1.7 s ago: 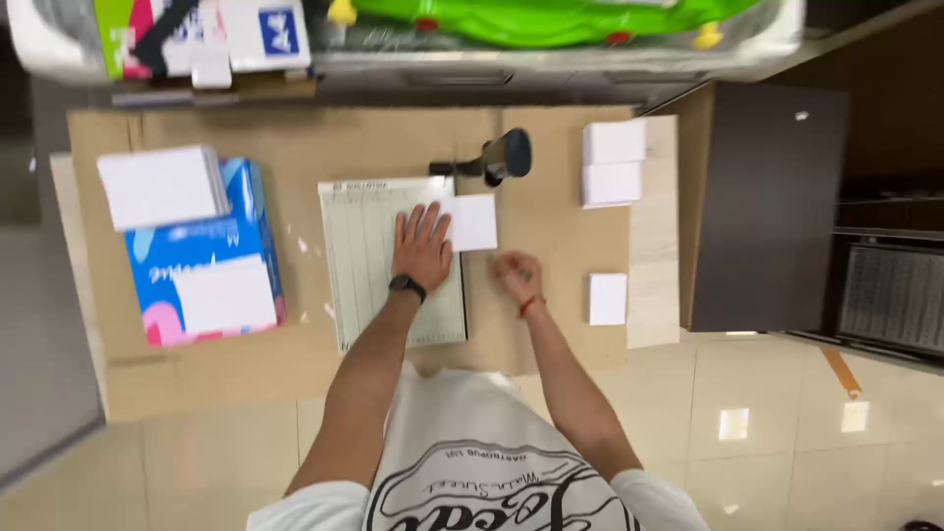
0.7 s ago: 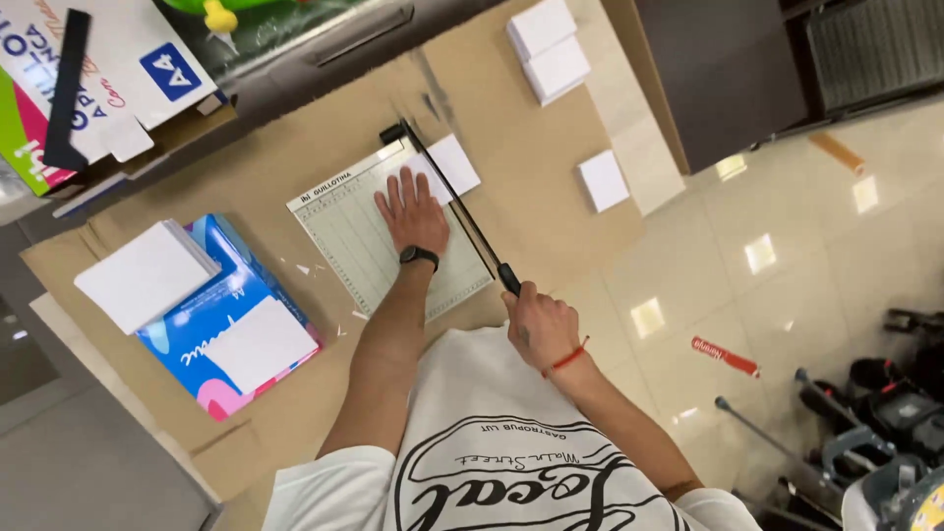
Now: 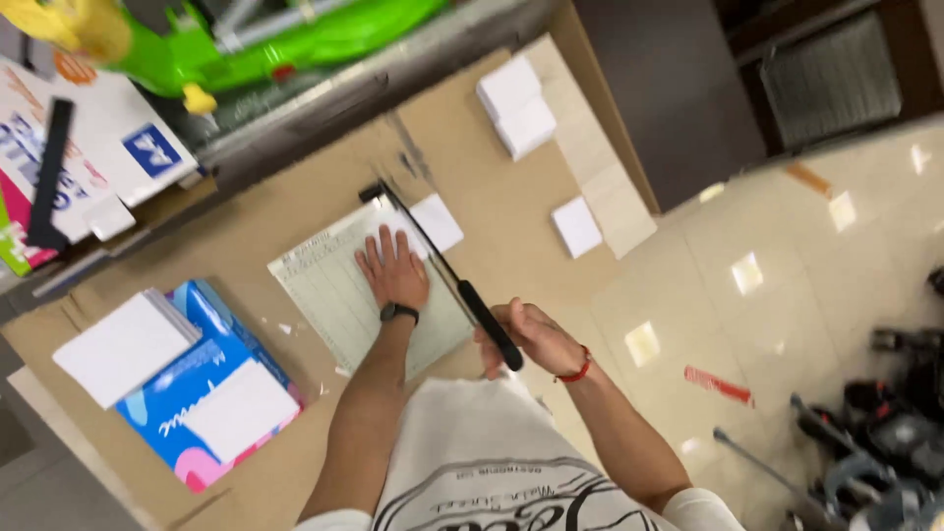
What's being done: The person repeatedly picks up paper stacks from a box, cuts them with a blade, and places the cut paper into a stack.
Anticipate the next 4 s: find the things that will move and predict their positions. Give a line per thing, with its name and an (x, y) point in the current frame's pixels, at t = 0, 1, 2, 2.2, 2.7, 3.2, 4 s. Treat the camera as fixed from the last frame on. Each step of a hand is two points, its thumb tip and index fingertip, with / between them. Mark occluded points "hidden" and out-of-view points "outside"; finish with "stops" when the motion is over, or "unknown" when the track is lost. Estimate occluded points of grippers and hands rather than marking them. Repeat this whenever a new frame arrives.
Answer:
black guillotine blade lever: (454, 280) (406, 148) stops
white paper sheets: (240, 410) (240, 410) (240, 410) (240, 410) (217, 409) stops
left hand: (414, 252)/(400, 229) (431, 249)/(410, 223) (342, 421)/(330, 408) (321, 446)/(306, 435) (307, 452)/(291, 442) stops
right hand: (514, 294)/(480, 347) (443, 221)/(446, 226) (279, 414)/(277, 404) (277, 416)/(253, 407) (265, 406)/(245, 402) (262, 414)/(235, 406) (259, 407)/(232, 398)

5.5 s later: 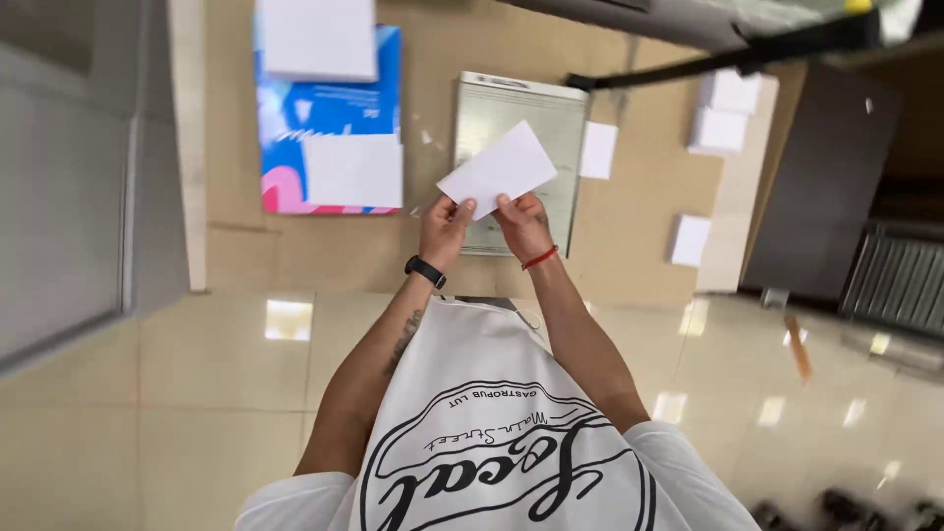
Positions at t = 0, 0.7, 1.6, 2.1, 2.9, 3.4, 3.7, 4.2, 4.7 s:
black guillotine blade lever: (730, 60) (730, 60) (730, 60) (730, 60) (730, 60) (807, 78) (681, 185) (580, 209) (724, 157)
white paper sheets: (497, 171) (532, 209) (579, 157) (577, 158) (607, 148) (617, 146) (615, 146) (606, 151) (610, 143)
left hand: (472, 199)/(472, 199) (502, 198)/(505, 208) (572, 166)/(578, 147) (577, 170)/(578, 149) (596, 162)/(600, 138) (609, 156)/(611, 130) (601, 160)/(607, 133) (593, 161)/(596, 138) (597, 152)/(599, 127)
right hand: (498, 191)/(496, 185) (559, 219)/(558, 213) (604, 172)/(602, 172) (606, 170)/(603, 172) (661, 175)/(656, 176) (804, 77)/(848, 63) (677, 254)/(690, 274) (567, 302)/(574, 312) (786, 244)/(691, 244)

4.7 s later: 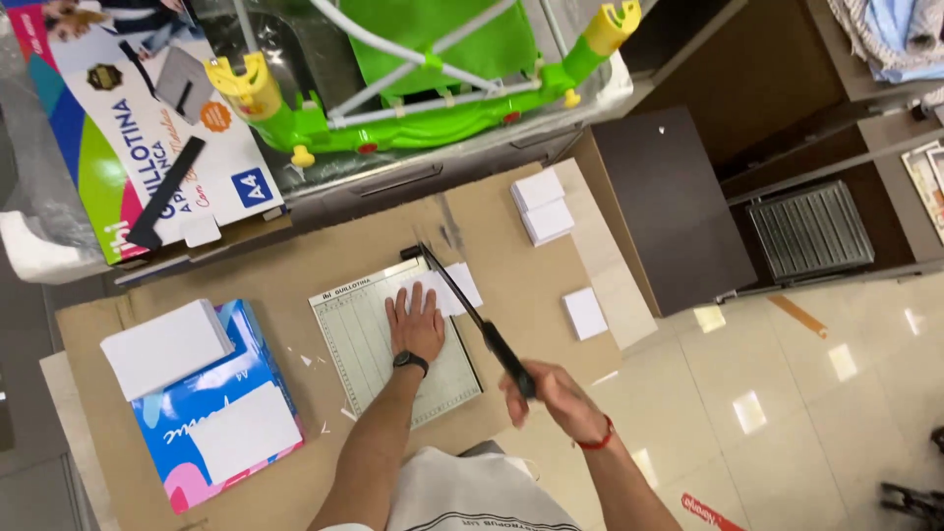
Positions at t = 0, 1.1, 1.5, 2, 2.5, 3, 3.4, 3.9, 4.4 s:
black guillotine blade lever: (478, 319) (456, 265) stops
white paper sheets: (245, 432) (245, 432) (245, 432) (245, 432) (245, 432) (221, 442) (216, 444) (217, 442) (248, 404)
left hand: (439, 308)/(432, 287) (445, 323)/(426, 295) (429, 379)/(410, 356) (380, 435)/(374, 420) (316, 487)/(312, 475) (287, 483)/(283, 469) (286, 483)/(285, 473) (284, 488)/(282, 476) (294, 457)/(285, 442)
right hand: (548, 378)/(502, 393) (457, 294)/(459, 297) (456, 331)/(468, 330) (344, 426)/(354, 418) (282, 445)/(256, 427) (269, 442)/(254, 426) (265, 452)/(243, 425) (262, 457)/(239, 426) (275, 403)/(274, 394)

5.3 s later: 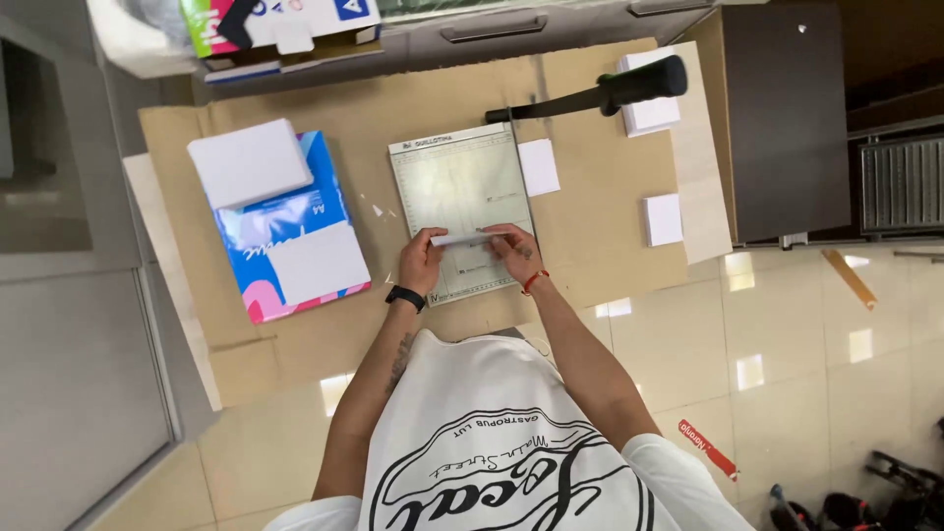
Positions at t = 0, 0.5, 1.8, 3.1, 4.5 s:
black guillotine blade lever: (593, 97) (593, 97) (593, 97) (559, 189) (561, 77)
white paper sheets: (462, 237) (504, 199) (511, 170) (533, 153) (540, 155)
left hand: (434, 244)/(445, 228) (463, 216)/(451, 192) (507, 185)/(505, 162) (524, 173)/(519, 149) (528, 170)/(525, 143)
right hand: (492, 237)/(483, 227) (533, 210)/(533, 210) (542, 181)/(540, 188) (574, 279)/(584, 273) (558, 159)/(553, 162)

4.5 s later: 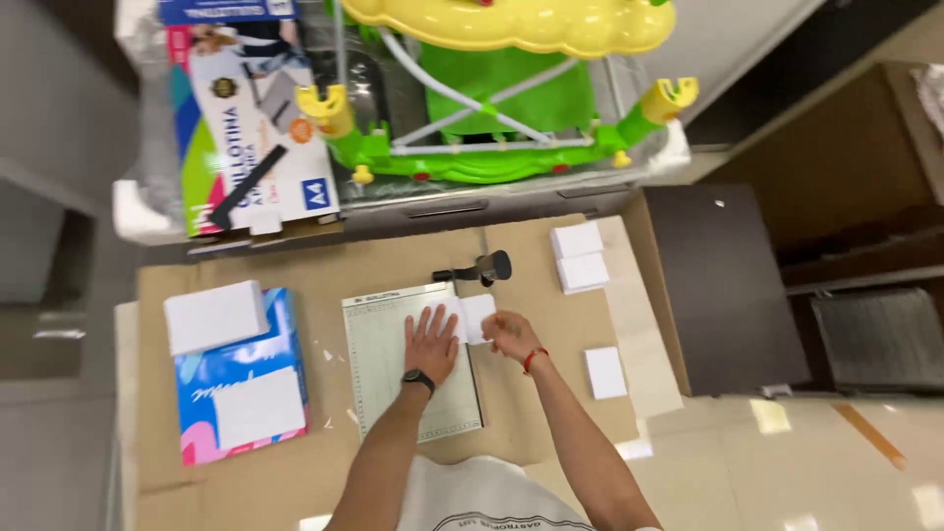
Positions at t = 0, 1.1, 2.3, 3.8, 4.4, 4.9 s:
left hand: (461, 333)/(459, 308) (367, 409)/(324, 394) (368, 458)/(354, 440) (366, 442)/(356, 444) (368, 435)/(359, 438) (338, 465)/(333, 460)
right hand: (482, 327)/(479, 329) (458, 401)/(462, 398) (458, 408)/(466, 397) (448, 413)/(461, 404) (451, 416)/(461, 408) (453, 431)/(466, 433)

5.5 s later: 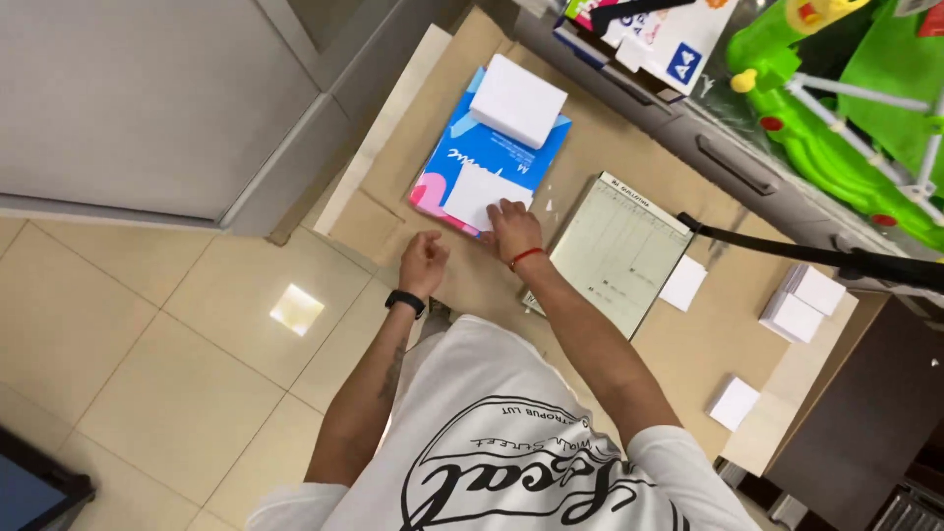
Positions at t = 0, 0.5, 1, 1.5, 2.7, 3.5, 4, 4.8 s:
white paper sheets: (487, 198) (483, 189) (490, 181) (609, 261) (677, 274) (675, 266) (691, 270) (697, 262)
left hand: (445, 244)/(438, 235) (432, 223)/(426, 205) (442, 220)/(435, 203) (573, 259)/(569, 268) (648, 273)/(666, 260) (652, 271)/(660, 253) (660, 274)/(669, 254) (676, 273)/(688, 254)
right hand: (482, 234)/(488, 207) (491, 227)/(491, 210) (496, 207)/(503, 187) (595, 268)/(601, 260) (668, 290)/(668, 291) (670, 283)/(668, 284) (624, 322)/(619, 323) (838, 268)/(854, 292)

